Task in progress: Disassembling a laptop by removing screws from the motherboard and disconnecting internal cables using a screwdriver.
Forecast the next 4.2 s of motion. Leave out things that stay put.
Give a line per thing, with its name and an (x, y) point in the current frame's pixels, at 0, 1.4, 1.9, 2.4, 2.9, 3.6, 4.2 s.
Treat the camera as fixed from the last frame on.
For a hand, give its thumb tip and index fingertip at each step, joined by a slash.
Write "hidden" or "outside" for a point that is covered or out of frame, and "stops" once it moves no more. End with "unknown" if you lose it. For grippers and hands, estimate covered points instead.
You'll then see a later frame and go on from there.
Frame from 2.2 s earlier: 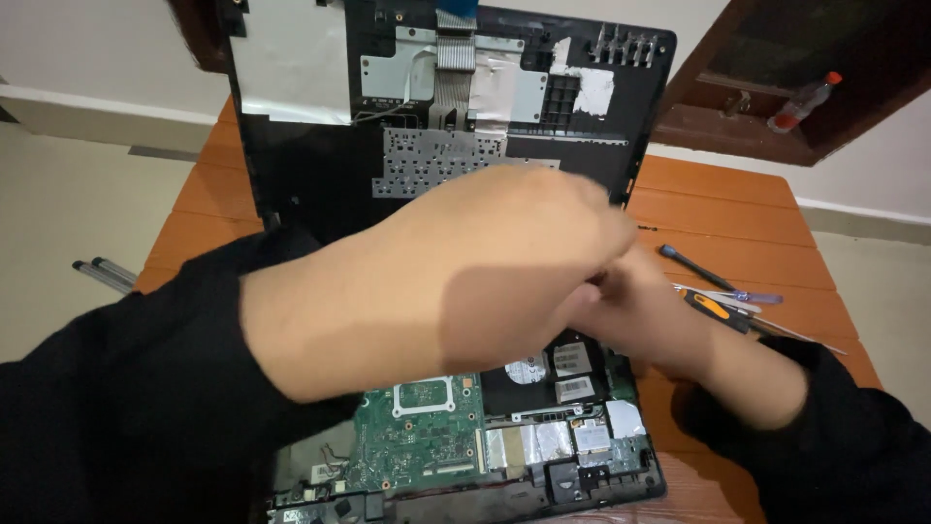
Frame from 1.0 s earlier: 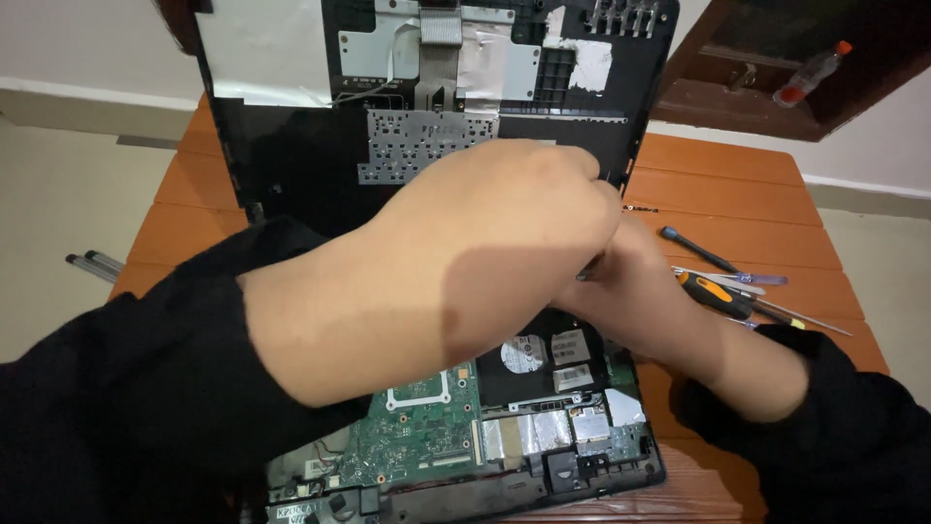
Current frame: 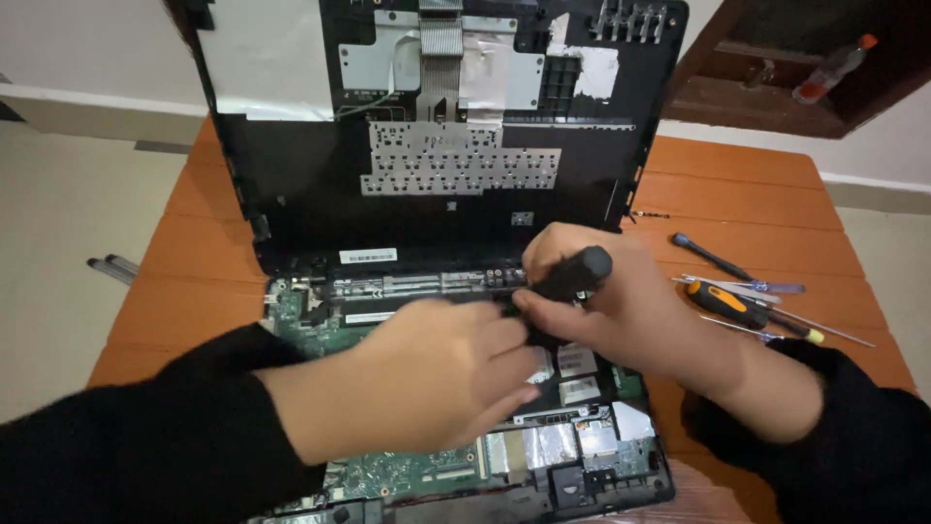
black-handled screwdriver: (567, 279) (595, 363) (609, 363) (586, 263) (585, 275) (580, 277) (579, 252)
left hand: (525, 391)/(510, 375) (459, 353)/(471, 342) (432, 348)/(467, 343) (440, 348)/(466, 334) (439, 349)/(466, 341) (442, 348)/(464, 342) (631, 280)/(605, 223)
right hand: (517, 298)/(543, 295) (551, 361)/(535, 347) (559, 357)/(542, 350) (548, 260)/(539, 293) (538, 278)/(532, 298) (530, 282)/(528, 303) (515, 281)/(529, 298)

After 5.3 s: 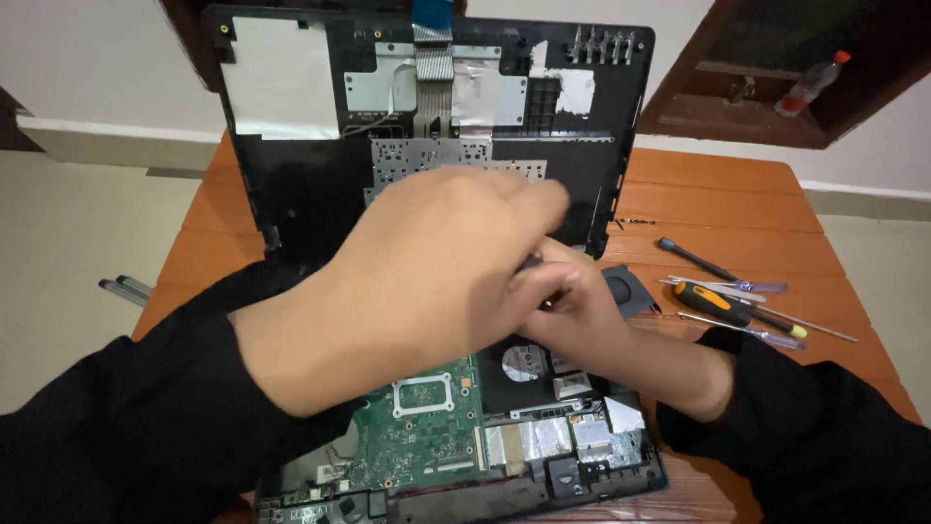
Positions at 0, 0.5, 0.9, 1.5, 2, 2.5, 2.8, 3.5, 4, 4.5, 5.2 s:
black-handled screwdriver: (532, 266) (542, 279) (550, 289) (555, 284) (562, 278) (547, 286) (545, 279) (543, 263) (531, 284) (532, 294) (481, 271)
left hand: (555, 272)/(512, 256) (506, 319)/(529, 318) (512, 301)/(532, 300) (515, 295)/(534, 271) (570, 293)/(555, 265) (512, 279)/(557, 288) (527, 315)/(571, 277) (477, 473)/(476, 459) (478, 471)/(473, 460) (478, 476)/(476, 460) (479, 465)/(475, 455)
right hand: (499, 299)/(513, 282) (524, 325)/(568, 324) (508, 319)/(500, 290) (515, 319)/(517, 293) (517, 304)/(515, 278) (524, 314)/(508, 282) (519, 302)/(522, 291) (506, 280)/(505, 276) (499, 301)/(500, 294) (497, 312)/(499, 304) (435, 292)/(458, 295)

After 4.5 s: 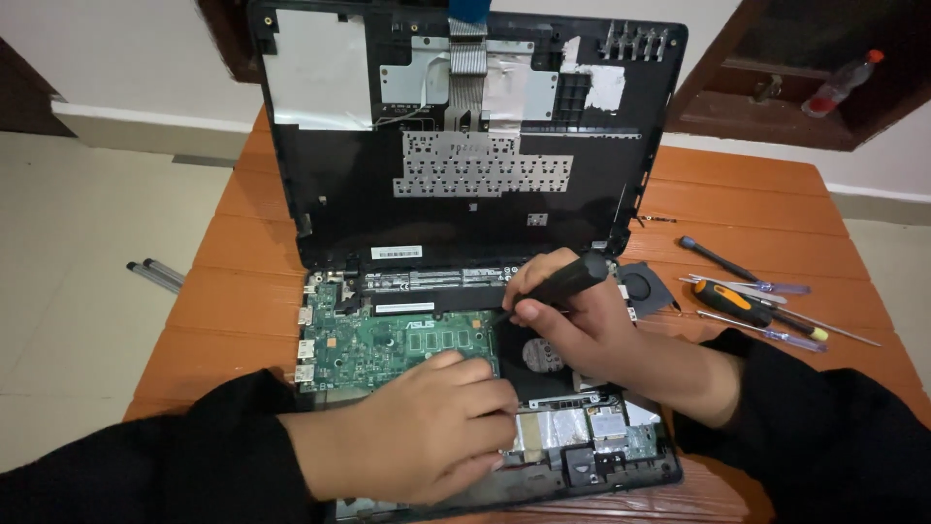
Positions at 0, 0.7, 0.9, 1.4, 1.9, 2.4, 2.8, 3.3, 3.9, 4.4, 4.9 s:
black-handled screwdriver: (559, 287) (508, 263) (501, 266) (511, 251) (502, 264) (509, 266) (519, 253) (512, 278) (536, 285) (524, 285) (535, 255)
left hand: (502, 461)/(499, 446) (504, 450)/(499, 441) (481, 351)/(502, 343) (547, 264)/(539, 227) (512, 240)/(531, 225) (538, 301)/(516, 260) (525, 255)/(520, 246) (539, 299)/(512, 263) (530, 272)/(560, 269) (504, 255)/(560, 262) (540, 291)/(557, 270)
right hand: (525, 304)/(526, 296) (463, 283)/(485, 287) (458, 296)/(478, 299) (478, 277)/(494, 273) (496, 299)/(483, 284) (480, 320)/(493, 302) (508, 292)/(476, 277) (484, 316)/(488, 294) (496, 305)/(520, 297) (501, 314)/(508, 288) (491, 302)/(542, 287)

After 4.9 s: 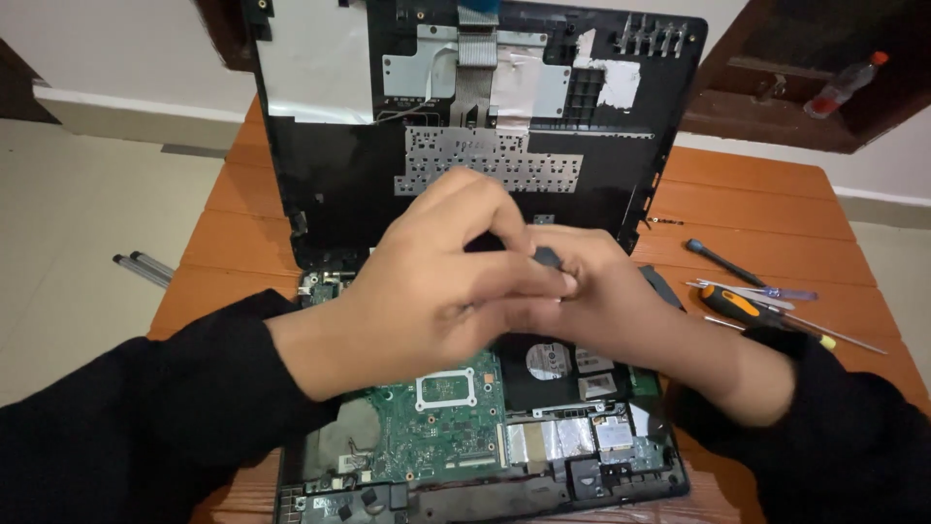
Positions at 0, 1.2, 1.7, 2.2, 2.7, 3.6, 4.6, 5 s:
black-handled screwdriver: (544, 263) hidden (534, 273) (543, 269) (548, 282) (541, 324) (533, 333) (530, 338)
left hand: (553, 305)/(570, 283) (523, 295)/(575, 295) (521, 389)/(565, 394) (520, 514)/(536, 508) (514, 513)/(537, 509) outside/(552, 512) outside/(548, 505) (443, 366)/(483, 341)
right hand: (495, 310)/(549, 295) (488, 321)/(504, 307) (499, 314)/(506, 301) (508, 287)/(508, 293) (510, 301)/(509, 303) (507, 353)/(499, 335) (499, 366)/(493, 345) (504, 369)/(485, 350)

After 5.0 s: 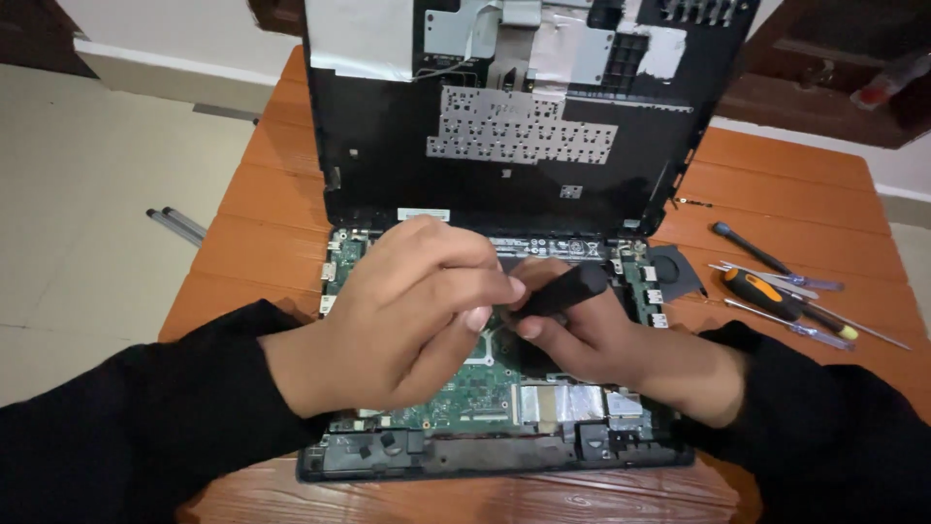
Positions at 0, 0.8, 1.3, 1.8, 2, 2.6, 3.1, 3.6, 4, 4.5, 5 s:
black-handled screwdriver: (553, 297) (545, 283) (534, 268) (532, 280) (522, 274) (544, 267) (565, 313) (543, 315) (551, 327) (533, 315) (548, 335)
left hand: (475, 306)/(512, 288) (571, 311)/(594, 260) (526, 255)/(543, 254) (565, 303)/(543, 277) (544, 278)/(533, 273) (491, 270)/(528, 220) (499, 267)/(529, 249) (498, 272)/(531, 238) (562, 349)/(602, 296) (555, 330)/(564, 302) (554, 346)/(576, 312)
right hand: (526, 325)/(507, 307) (507, 314)/(488, 308) (523, 302)/(497, 291) (502, 331)/(496, 308) (521, 308)/(481, 296) (521, 310)/(515, 294) (544, 347)/(531, 326) (507, 384)/(515, 350) (485, 375)/(498, 356) (546, 341)/(520, 344) (508, 375)/(519, 340)

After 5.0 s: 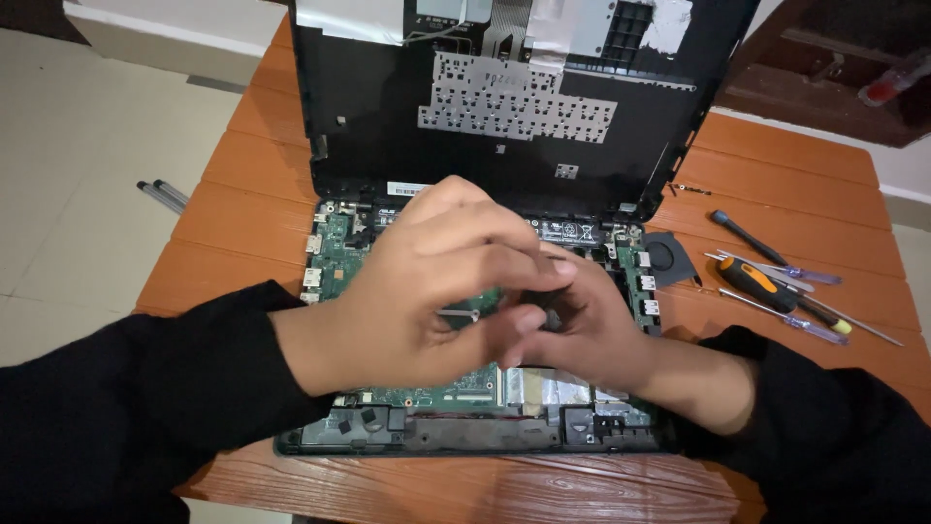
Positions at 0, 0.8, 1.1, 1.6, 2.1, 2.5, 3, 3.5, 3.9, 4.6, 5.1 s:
black-handled screwdriver: (535, 309) (544, 308) (567, 294) (542, 303) (536, 249) (536, 262) (535, 297) (544, 273) (564, 317) (551, 347) (530, 328)
left hand: (538, 316)/(564, 283) (528, 316)/(550, 292) (468, 272)/(523, 208) (467, 255)/(518, 208) (448, 209)/(501, 195) (447, 209)/(501, 201) (455, 211)/(505, 207) (458, 212)/(506, 207) (464, 210)/(506, 209) (474, 216)/(508, 214) (478, 217)/(509, 215)
right hand: (493, 350)/(507, 315) (519, 343)/(501, 323) (548, 330)/(521, 305) (517, 335)/(496, 312) (515, 276)/(498, 259) (510, 291)/(495, 277) (513, 329)/(489, 308) (516, 300)/(499, 279) (537, 353)/(516, 332) (523, 386)/(504, 358) (505, 388)/(593, 275)

